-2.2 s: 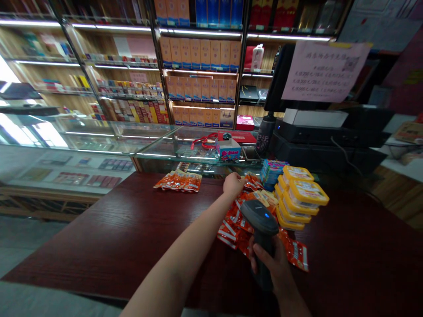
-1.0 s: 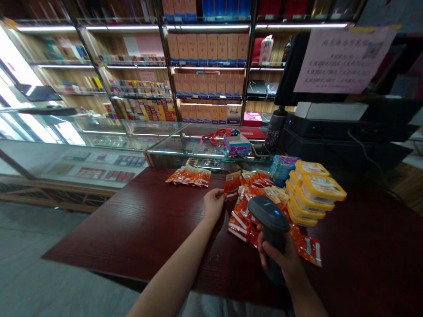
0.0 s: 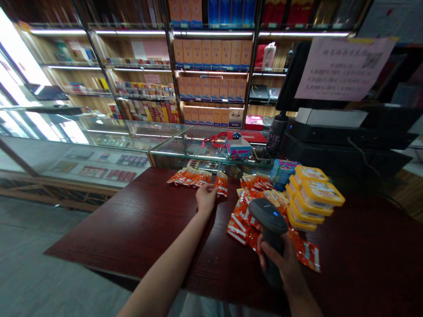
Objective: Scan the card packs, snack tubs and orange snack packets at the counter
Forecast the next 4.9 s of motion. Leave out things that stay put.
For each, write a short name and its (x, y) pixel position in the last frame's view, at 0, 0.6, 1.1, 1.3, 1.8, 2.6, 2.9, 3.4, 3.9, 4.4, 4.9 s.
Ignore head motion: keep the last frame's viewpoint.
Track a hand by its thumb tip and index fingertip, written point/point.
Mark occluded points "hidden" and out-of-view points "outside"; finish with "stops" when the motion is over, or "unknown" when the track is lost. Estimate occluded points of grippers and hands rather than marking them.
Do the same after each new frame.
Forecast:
orange snack packet: (221, 184) (210, 179) (206, 177) (210, 181) stops
orange snack packet: hidden hidden hidden hidden hidden (235, 184) (234, 184) (233, 184) (233, 184) (187, 176) (193, 178)
left hand: (218, 188)/(217, 187) (226, 191)/(224, 184) (218, 190)/(218, 183) (228, 189)/(226, 181) (259, 180)/(253, 182) (230, 195)/(224, 195) (230, 198)/(230, 195) (231, 197)/(230, 198) (231, 193)/(229, 194) (193, 174)/(195, 179) (210, 194)/(211, 183)
right hand: (261, 241)/(259, 230) (261, 240)/(259, 229) (261, 240)/(259, 229) (262, 238)/(260, 228) (266, 234)/(266, 229) (261, 237)/(260, 235) stops

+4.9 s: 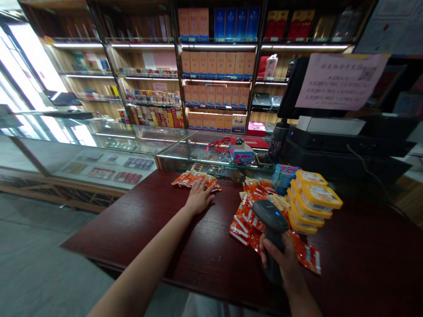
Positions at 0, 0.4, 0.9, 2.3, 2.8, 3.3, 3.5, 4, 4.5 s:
orange snack packet: hidden hidden hidden (231, 186) (232, 189) (233, 190) (233, 190) (229, 190) (182, 188)
left hand: (214, 196)/(215, 185) (215, 195)/(212, 187) (244, 190)/(244, 185) (229, 189)/(223, 189) (231, 199)/(233, 192) (231, 198)/(234, 195) (231, 199)/(233, 194) (225, 193)/(226, 193) (177, 193)/(175, 187)

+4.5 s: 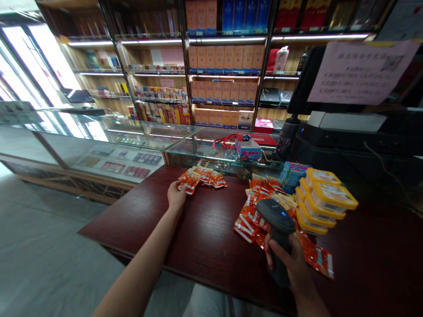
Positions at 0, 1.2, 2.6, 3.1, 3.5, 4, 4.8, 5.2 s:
orange snack packet: (189, 182) (180, 190) stops
orange snack packet: hidden hidden (228, 188) (231, 189) (230, 189) (202, 193) (194, 195) (191, 191)
left hand: (183, 187)/(182, 182) (245, 201)/(246, 199) (230, 196)/(228, 189) (232, 199)/(230, 194) (230, 197)/(230, 191) (196, 193)/(195, 190) (196, 197)/(192, 192) (199, 199)/(197, 193)
right hand: (270, 239)/(267, 230) (277, 233)/(275, 226) (270, 241)/(266, 231) stops

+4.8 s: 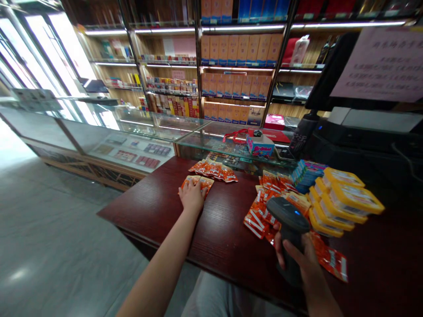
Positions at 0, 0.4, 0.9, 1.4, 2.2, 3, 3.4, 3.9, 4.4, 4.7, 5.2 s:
dark handheld barcode scanner: (290, 229) (290, 229) (305, 227) (341, 255) (349, 258) (297, 250) (296, 252) (286, 238) (280, 228) (304, 238) (335, 256)
orange snack packet: hidden hidden hidden hidden (285, 188) (248, 191) (246, 191) (247, 192) (245, 191) (226, 187) (218, 191)
left hand: (206, 188)/(201, 183) (208, 191)/(206, 184) (215, 192)/(216, 188) (275, 201)/(275, 199) (286, 197)/(277, 190) (252, 202)/(244, 195) (251, 202)/(244, 196) (251, 203)/(244, 195) (247, 202)/(241, 198) (226, 196)/(222, 189) (227, 201)/(230, 197)
right hand: (283, 238)/(278, 228) (282, 236)/(278, 227) (294, 231)/(293, 226) (331, 255)/(322, 250) (339, 255)/(330, 259) (277, 256)/(281, 253) (277, 256)/(277, 244) (268, 244)/(272, 237) (263, 234)/(269, 231) (285, 241)/(287, 239) (323, 258)/(315, 252)

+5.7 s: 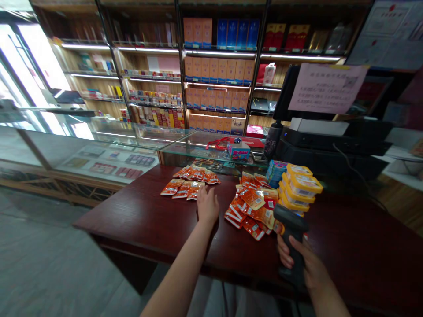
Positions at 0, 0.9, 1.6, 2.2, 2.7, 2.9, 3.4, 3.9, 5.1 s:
dark handheld barcode scanner: (292, 232) (293, 232) (258, 224) (259, 223) (282, 225) (286, 229) (294, 231) (294, 232) (280, 225)
orange snack packet: hidden hidden (224, 189) (225, 190) (216, 193) (213, 192) (206, 191) stops
left hand: (215, 197)/(216, 190) (239, 193)/(244, 191) (227, 199)/(223, 196) (227, 199)/(223, 197) (214, 195)/(214, 190) (224, 202)/(226, 199) (213, 202)/(216, 201) (231, 198)/(234, 194) (229, 195)/(223, 195)
right hand: (287, 236)/(280, 233) (287, 234)/(280, 231) (243, 232)/(248, 229) (246, 228)/(251, 229) (267, 230)/(270, 230) (276, 233)/(275, 232) (287, 234)/(281, 231) (286, 232)/(282, 231) (267, 229)/(268, 229)

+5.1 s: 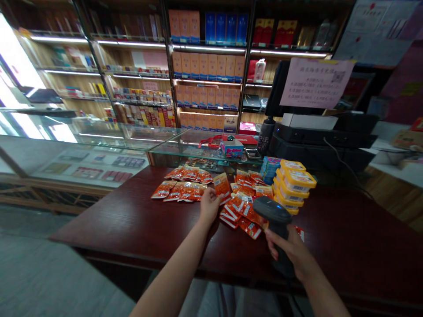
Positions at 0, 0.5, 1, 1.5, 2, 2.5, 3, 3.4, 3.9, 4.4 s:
dark handheld barcode scanner: (276, 224) (253, 218) (261, 222) (270, 224) (272, 225) (273, 226) (277, 226) (275, 224) (273, 224) (258, 217)
orange snack packet: (222, 187) (222, 186) (222, 187) (212, 186) (171, 187) (168, 189) (172, 190) stops
orange snack packet: hidden hidden hidden hidden hidden (234, 206) (239, 205) (243, 203) (225, 189) (229, 189)
left hand: (224, 195)/(217, 195) (224, 196)/(220, 195) (223, 195)/(218, 192) (208, 188)/(205, 183) (167, 188)/(164, 184) (184, 190)/(184, 185) (241, 212)/(237, 201) (238, 201)/(234, 203) (230, 196)/(225, 192) (228, 198)/(226, 197)
right hand: (263, 228)/(264, 228) (239, 226)/(245, 227) (248, 229)/(250, 226) (268, 230)/(261, 227) (268, 230)/(261, 227) (269, 231)/(263, 228) (273, 229)/(265, 227) (272, 227)/(265, 225) (266, 227)/(261, 225) (244, 223)/(250, 225)

